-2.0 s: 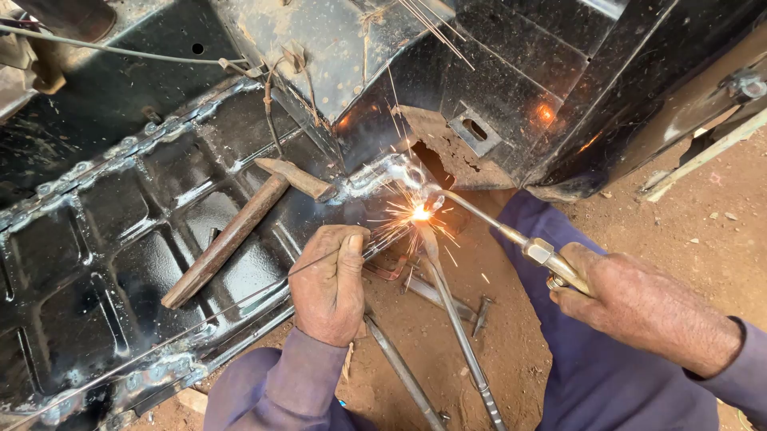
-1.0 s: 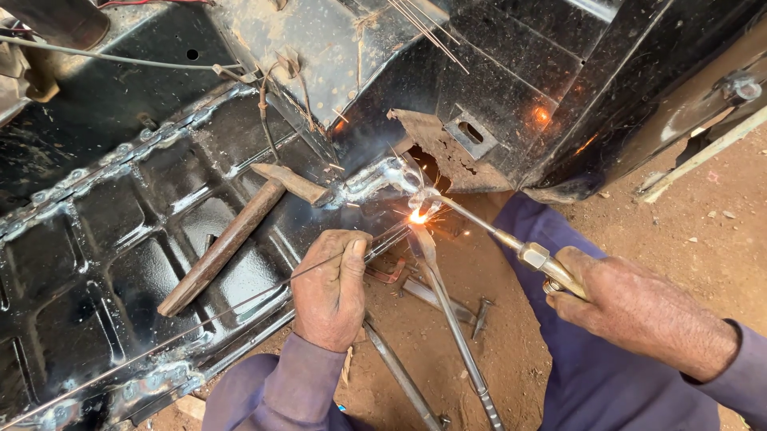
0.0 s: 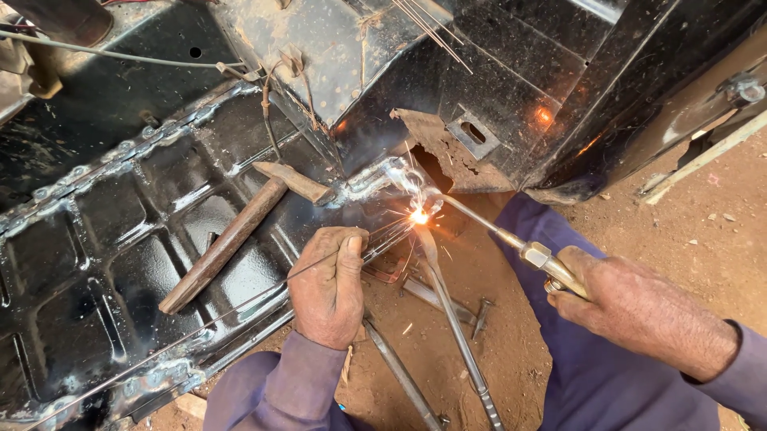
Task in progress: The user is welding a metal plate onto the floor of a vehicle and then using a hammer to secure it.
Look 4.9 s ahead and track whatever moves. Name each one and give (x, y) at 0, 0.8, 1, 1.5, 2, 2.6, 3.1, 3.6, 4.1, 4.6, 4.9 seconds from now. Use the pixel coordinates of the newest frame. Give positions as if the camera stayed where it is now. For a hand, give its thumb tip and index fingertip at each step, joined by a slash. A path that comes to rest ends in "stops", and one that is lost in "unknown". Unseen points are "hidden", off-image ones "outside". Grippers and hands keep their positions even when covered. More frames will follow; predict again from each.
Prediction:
brass gas welding torch: (536, 254) (538, 252) (535, 252) (534, 254) (535, 254) (536, 254) (625, 245) (569, 302) stops
thin metal filler rod: (222, 316) (219, 316) (219, 316) (219, 316) (218, 317) (218, 317) (207, 336) (344, 404) (511, 409) (521, 385) (519, 385)
left hand: (356, 238)/(364, 235) (356, 239)/(365, 233) (357, 238)/(364, 236) (354, 240)/(364, 238) (355, 239)/(362, 236) (354, 239)/(362, 234) (324, 251)/(338, 245) (399, 324)/(403, 306) (513, 354)/(531, 327) (509, 344)/(542, 316) (508, 344)/(541, 317)
right hand: (552, 303)/(569, 278) (559, 301)/(574, 279) (551, 302)/(569, 277) (550, 303)/(568, 276) (550, 300)/(566, 276) (552, 302)/(566, 275) (628, 308)/(640, 307) (562, 339)/(558, 342) (553, 347)/(567, 358) stops

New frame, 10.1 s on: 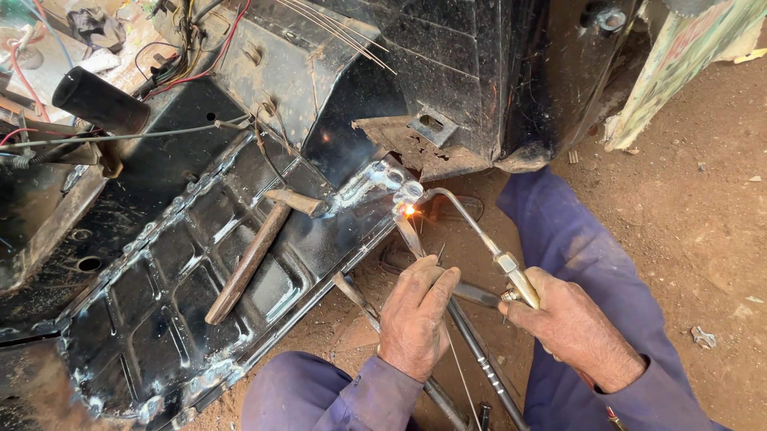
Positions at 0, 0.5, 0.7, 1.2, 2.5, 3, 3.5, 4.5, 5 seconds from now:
thin metal filler rod: (447, 329) (447, 330) (446, 330) (449, 330) (457, 331) (458, 332) (458, 331) (421, 326) (422, 327)
left hand: (440, 300)/(455, 271) (440, 298)/(454, 270) (439, 300)/(453, 271) (441, 297)/(456, 268) (444, 291)/(458, 265) (440, 291)/(457, 263) (441, 290)/(455, 262) (421, 277)/(429, 252) (420, 276)/(431, 252)
right hand: (497, 304)/(521, 308) (497, 304)/(523, 308) (497, 305)/(523, 308) (498, 305)/(522, 306) (498, 308)/(526, 313) (498, 308)/(528, 312) (498, 308)/(524, 312) (497, 308)/(523, 295) (498, 309)/(522, 290)

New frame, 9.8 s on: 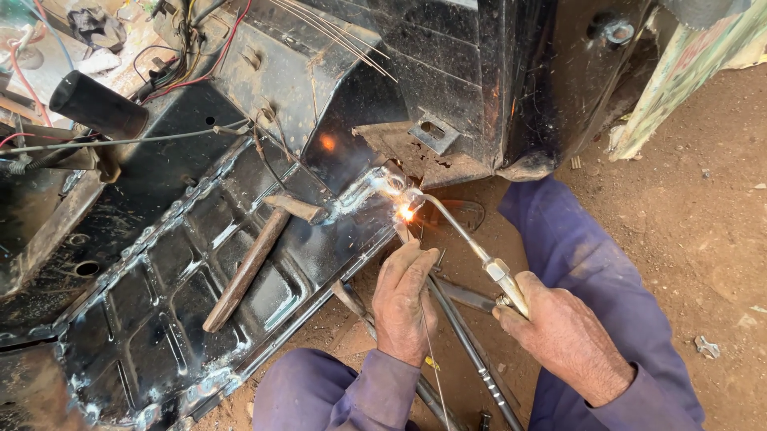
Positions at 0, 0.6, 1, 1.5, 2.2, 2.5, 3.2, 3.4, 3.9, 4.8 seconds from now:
brass gas welding torch: (496, 269) (498, 270) (496, 268) (487, 257) (431, 269) (428, 268) (440, 267) (439, 268) (422, 276) (427, 273)
thin metal filler rod: (427, 329) (413, 326) (380, 328) (248, 315) (162, 291) (163, 289) (171, 289) (171, 288) (210, 280) (227, 273)
left hand: (421, 279)/(433, 253) (418, 265)/(418, 243) (399, 262)/(390, 239) (259, 303)/(267, 285) (247, 287)/(252, 278) (239, 291)/(245, 284) (239, 290)/(238, 282) (239, 289)/(238, 281) (237, 290)/(228, 279) (253, 283)/(246, 271)
right hand: (493, 311)/(522, 299) (493, 310)/(521, 295) (493, 310)/(518, 292) (491, 301)/(518, 291) (448, 310)/(471, 297) (446, 307)/(467, 296) (456, 309)/(479, 293) (456, 309)/(479, 298) (435, 316)/(455, 296) (444, 313)/(456, 291)

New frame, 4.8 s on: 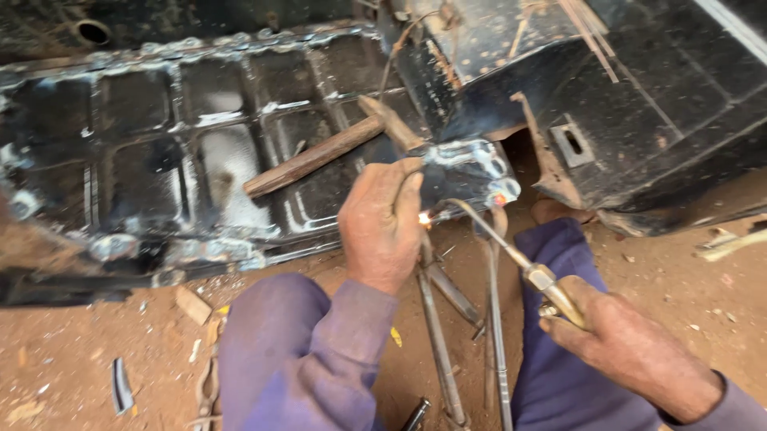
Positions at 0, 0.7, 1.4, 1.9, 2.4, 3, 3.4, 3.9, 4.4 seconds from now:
thin metal filler rod: (393, 150) (370, 103) (387, 109) stops

